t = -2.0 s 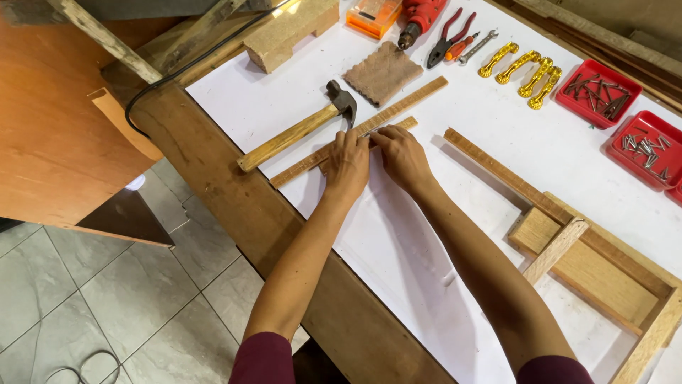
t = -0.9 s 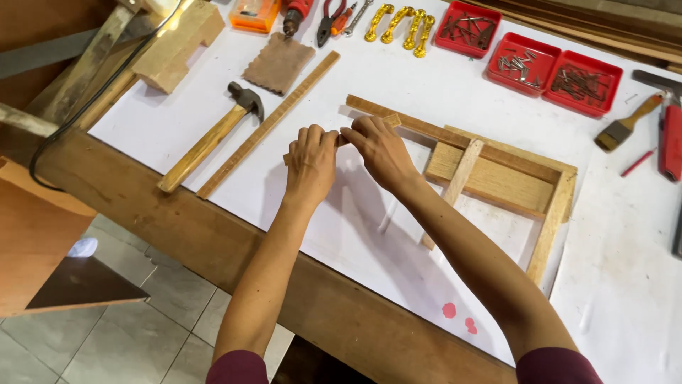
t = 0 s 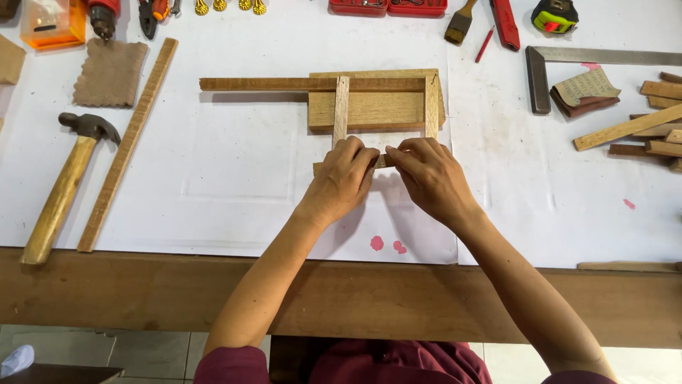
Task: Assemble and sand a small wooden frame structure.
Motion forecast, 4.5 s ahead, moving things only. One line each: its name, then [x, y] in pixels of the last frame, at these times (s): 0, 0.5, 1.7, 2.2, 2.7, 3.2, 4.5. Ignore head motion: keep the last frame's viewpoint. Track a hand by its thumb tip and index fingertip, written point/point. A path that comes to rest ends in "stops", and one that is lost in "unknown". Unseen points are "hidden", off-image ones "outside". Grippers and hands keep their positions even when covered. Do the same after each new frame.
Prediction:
short wooden strip: [382, 161] [381, 169] [377, 118] [379, 117] [384, 129] [390, 135] [386, 128]
partly assembled wooden frame: [342, 92] [342, 92] [338, 45] [339, 52] [341, 63] [342, 75] [337, 72]
left hand: [375, 167]/[376, 156] [355, 163]/[352, 145] [339, 78]/[338, 63] [361, 81]/[364, 65] [371, 95]/[373, 84] [391, 137]/[384, 110] [354, 182]/[368, 121]
right hand: [396, 166]/[390, 150] [412, 163]/[416, 139] [416, 74]/[421, 53] [412, 77]/[407, 60] [410, 92]/[404, 78] [416, 103]/[413, 83] [408, 134]/[417, 111]

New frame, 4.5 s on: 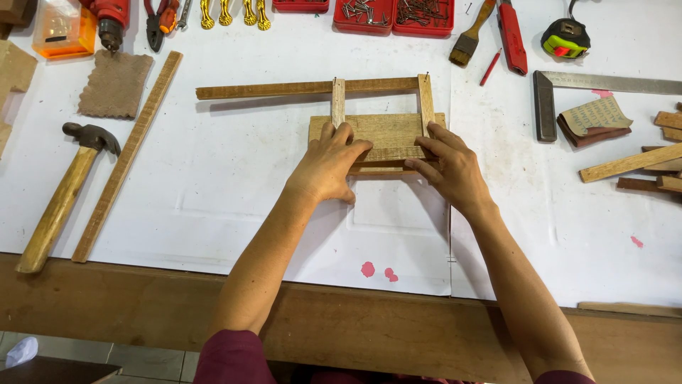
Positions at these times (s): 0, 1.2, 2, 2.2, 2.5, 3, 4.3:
partly assembled wooden frame: [339, 95] [349, 77] [347, 76] [350, 75] [349, 77] [350, 78] [355, 77]
left hand: [351, 209]/[368, 147] [342, 181]/[363, 150] [343, 182]/[362, 148] [345, 179]/[359, 146] [343, 181]/[361, 155] [341, 189]/[356, 153] [345, 181]/[357, 146]
right hand: [409, 163]/[419, 139] [430, 170]/[426, 143] [431, 174]/[424, 146] [433, 174]/[424, 147] [432, 174]/[423, 149] [439, 172]/[431, 148] [444, 169]/[439, 146]

